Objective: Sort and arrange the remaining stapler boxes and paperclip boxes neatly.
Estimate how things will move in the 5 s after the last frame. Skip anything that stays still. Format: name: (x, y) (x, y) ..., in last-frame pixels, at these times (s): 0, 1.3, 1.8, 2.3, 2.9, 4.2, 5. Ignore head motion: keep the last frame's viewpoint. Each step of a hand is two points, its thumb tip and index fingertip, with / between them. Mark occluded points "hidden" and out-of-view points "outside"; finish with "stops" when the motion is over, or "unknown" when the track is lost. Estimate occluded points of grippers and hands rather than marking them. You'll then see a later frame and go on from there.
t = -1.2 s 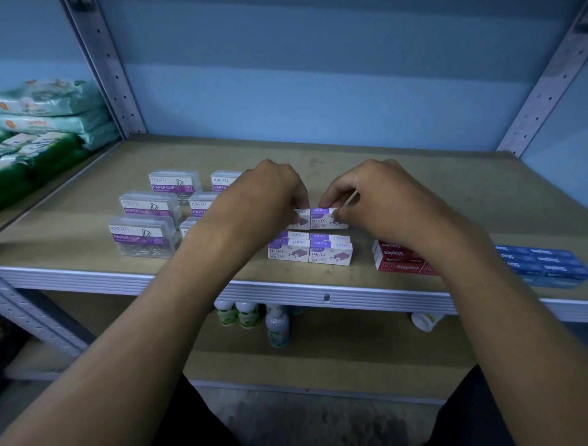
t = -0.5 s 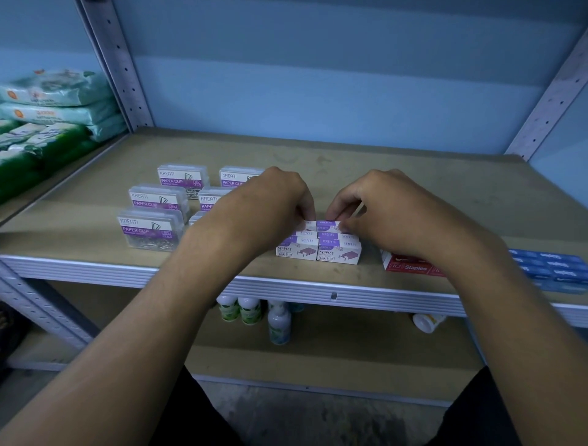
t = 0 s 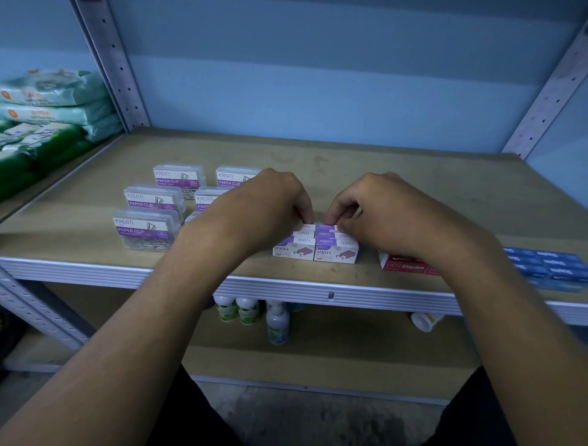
clear paper clip box: (154, 201) (154, 201) (154, 201) (154, 201) (159, 200) (168, 214) (164, 210)
clear paper clip box: (145, 230) (145, 230) (145, 230) (145, 230) (145, 230) (145, 230) (159, 232)
left hand: (299, 215)/(315, 221) (302, 243)/(310, 212) (233, 193)/(236, 171) (166, 199)/(164, 175) (161, 194)/(175, 180) (161, 199)/(187, 193) (165, 236)/(180, 191)
right hand: (344, 216)/(325, 226) (315, 244)/(315, 214) (291, 205)/(281, 187) (244, 190)/(222, 171) (228, 196)/(207, 182) (215, 207)/(211, 197) (212, 244)/(205, 195)

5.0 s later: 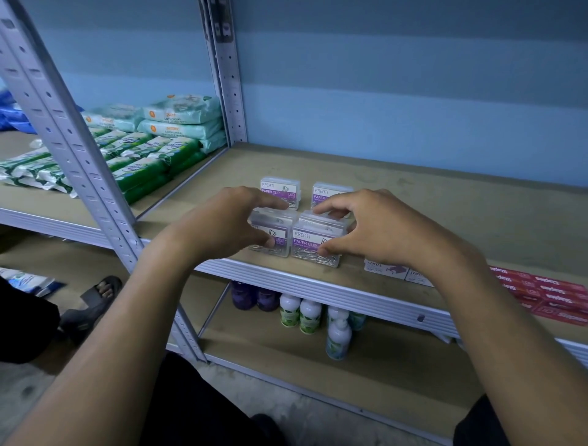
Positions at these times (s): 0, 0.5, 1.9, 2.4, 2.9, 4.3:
clear paper clip box: (279, 192) (279, 192) (282, 195) (286, 197) (281, 206) (278, 205)
clear paper clip box: (331, 195) (331, 195) (331, 201) (331, 202) (327, 210) (326, 210)
left hand: (272, 239)/(287, 202) (288, 219)/(287, 198) (290, 185)/(299, 177) (296, 183)/(307, 179) (290, 198)/(302, 193) (283, 244)/(299, 198)
right hand: (316, 252)/(310, 207) (315, 228)/(316, 200) (343, 196)/(328, 183) (344, 195)/(329, 183) (337, 205)/(325, 194) (314, 254)/(313, 197)

